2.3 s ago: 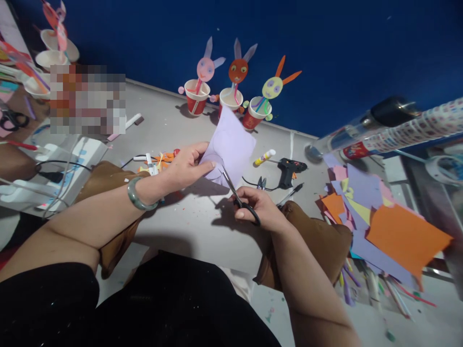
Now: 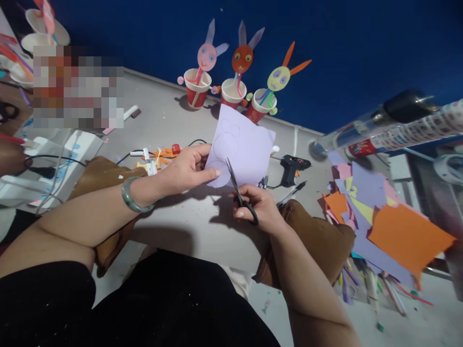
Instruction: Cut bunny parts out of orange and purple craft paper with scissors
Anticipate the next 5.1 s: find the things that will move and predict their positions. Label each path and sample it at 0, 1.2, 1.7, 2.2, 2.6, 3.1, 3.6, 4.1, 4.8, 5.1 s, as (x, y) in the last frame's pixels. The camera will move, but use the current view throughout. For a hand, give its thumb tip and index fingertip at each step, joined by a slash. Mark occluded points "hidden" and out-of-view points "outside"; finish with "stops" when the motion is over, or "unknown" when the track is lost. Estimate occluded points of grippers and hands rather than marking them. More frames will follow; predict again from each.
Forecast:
purple paper sheet: (239, 147) (246, 153) (244, 154) (250, 153) (241, 156) (243, 156) (242, 157) (245, 153) (249, 154) (249, 153)
left hand: (225, 175)/(225, 165) (221, 181)/(219, 173) (220, 181)/(221, 172) (222, 175)/(229, 165) (222, 179)/(225, 172) (222, 180)/(225, 173) (221, 182)/(224, 173) (226, 172)/(230, 161) (205, 157)/(200, 157) (205, 155)/(199, 156)

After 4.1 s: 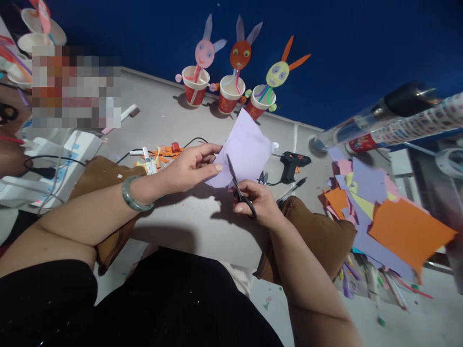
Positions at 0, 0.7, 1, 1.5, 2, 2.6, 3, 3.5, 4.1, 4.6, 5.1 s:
purple paper sheet: (245, 150) (248, 150) (248, 150) (250, 150) (254, 148) (253, 150) (253, 149) (251, 150) (254, 152) (256, 156) (250, 152)
left hand: (226, 169)/(230, 159) (205, 154)/(199, 154) (205, 153)/(199, 153) (199, 157)/(198, 155) (226, 165)/(217, 155) (227, 167)/(218, 172) (227, 168)/(215, 174) (227, 167)/(212, 174) (222, 166)/(210, 173) (220, 167)/(211, 174) (219, 169)/(209, 174)
right hand: (229, 208)/(231, 195) (231, 203)/(232, 190) (230, 203)/(233, 189) (232, 199)/(234, 188) (227, 200)/(231, 187) (223, 208)/(229, 190) (225, 208)/(230, 191) (226, 208)/(230, 192) (228, 209)/(232, 194) stops

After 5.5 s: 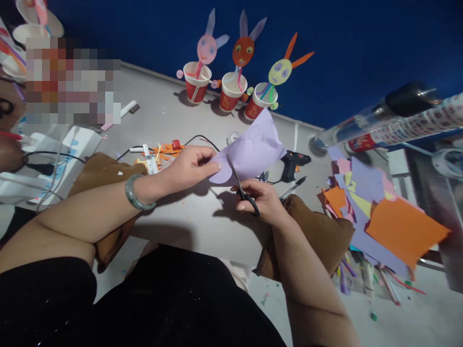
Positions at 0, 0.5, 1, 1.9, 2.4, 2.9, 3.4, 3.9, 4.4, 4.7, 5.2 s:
purple paper sheet: (253, 150) (253, 151) (250, 156) (237, 157) (238, 161) (245, 163) (248, 167) (249, 170) stops
left hand: (221, 166)/(212, 172) (220, 166)/(209, 172) (221, 171)/(209, 175) (227, 172)/(210, 177) (227, 175)/(215, 180) (226, 176)/(214, 179) (227, 176)/(214, 179) (228, 177)/(214, 180) (227, 176)/(210, 178) (228, 177)/(211, 179) (227, 178)/(211, 182)

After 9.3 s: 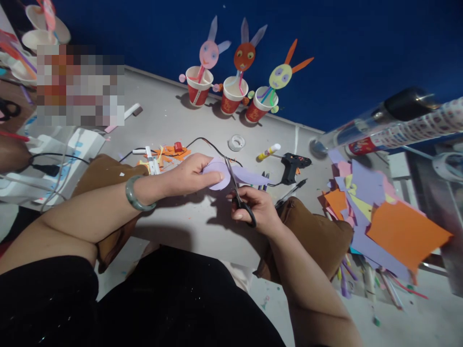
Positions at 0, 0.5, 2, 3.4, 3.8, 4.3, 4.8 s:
black-handled scissors: (237, 196) (237, 194) (248, 188) (235, 193) stops
purple paper sheet: (245, 175) (244, 177) (199, 174) stops
left hand: (224, 177)/(211, 183) (224, 178)/(210, 183) (226, 177)/(217, 168) (230, 179)/(222, 178) stops
right hand: (230, 216)/(227, 201) (229, 217)/(227, 201) (233, 207)/(240, 189) (220, 212)/(228, 195) stops

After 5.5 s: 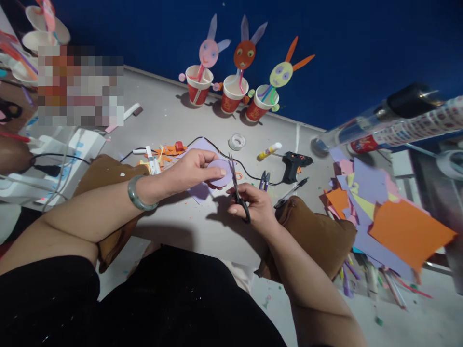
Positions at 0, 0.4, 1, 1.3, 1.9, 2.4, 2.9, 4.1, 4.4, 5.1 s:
black-handled scissors: (237, 193) (237, 193) (237, 193) (237, 193) (237, 193) (237, 193) (237, 193) (236, 191) (236, 191) (254, 184)
purple paper oval cutout: (220, 173) (219, 172) (217, 170) (218, 173) (218, 173) (217, 173) (216, 172) (215, 168) (215, 168) (216, 160)
left hand: (231, 175)/(219, 176) (229, 173)/(218, 175) (229, 172)/(221, 174) (228, 174)/(218, 178) (227, 175)/(218, 178) (227, 175)/(216, 178) (227, 175)/(217, 178) (226, 174)/(218, 177) (226, 173)/(218, 175) (224, 162)/(217, 165)
right hand: (225, 210)/(228, 195) (225, 210)/(228, 196) (225, 210)/(228, 196) (224, 211)/(228, 196) (225, 211)/(228, 197) (225, 212)/(228, 197) (225, 211)/(229, 197) (225, 210)/(229, 197) (224, 209)/(228, 195) (230, 196)/(242, 180)

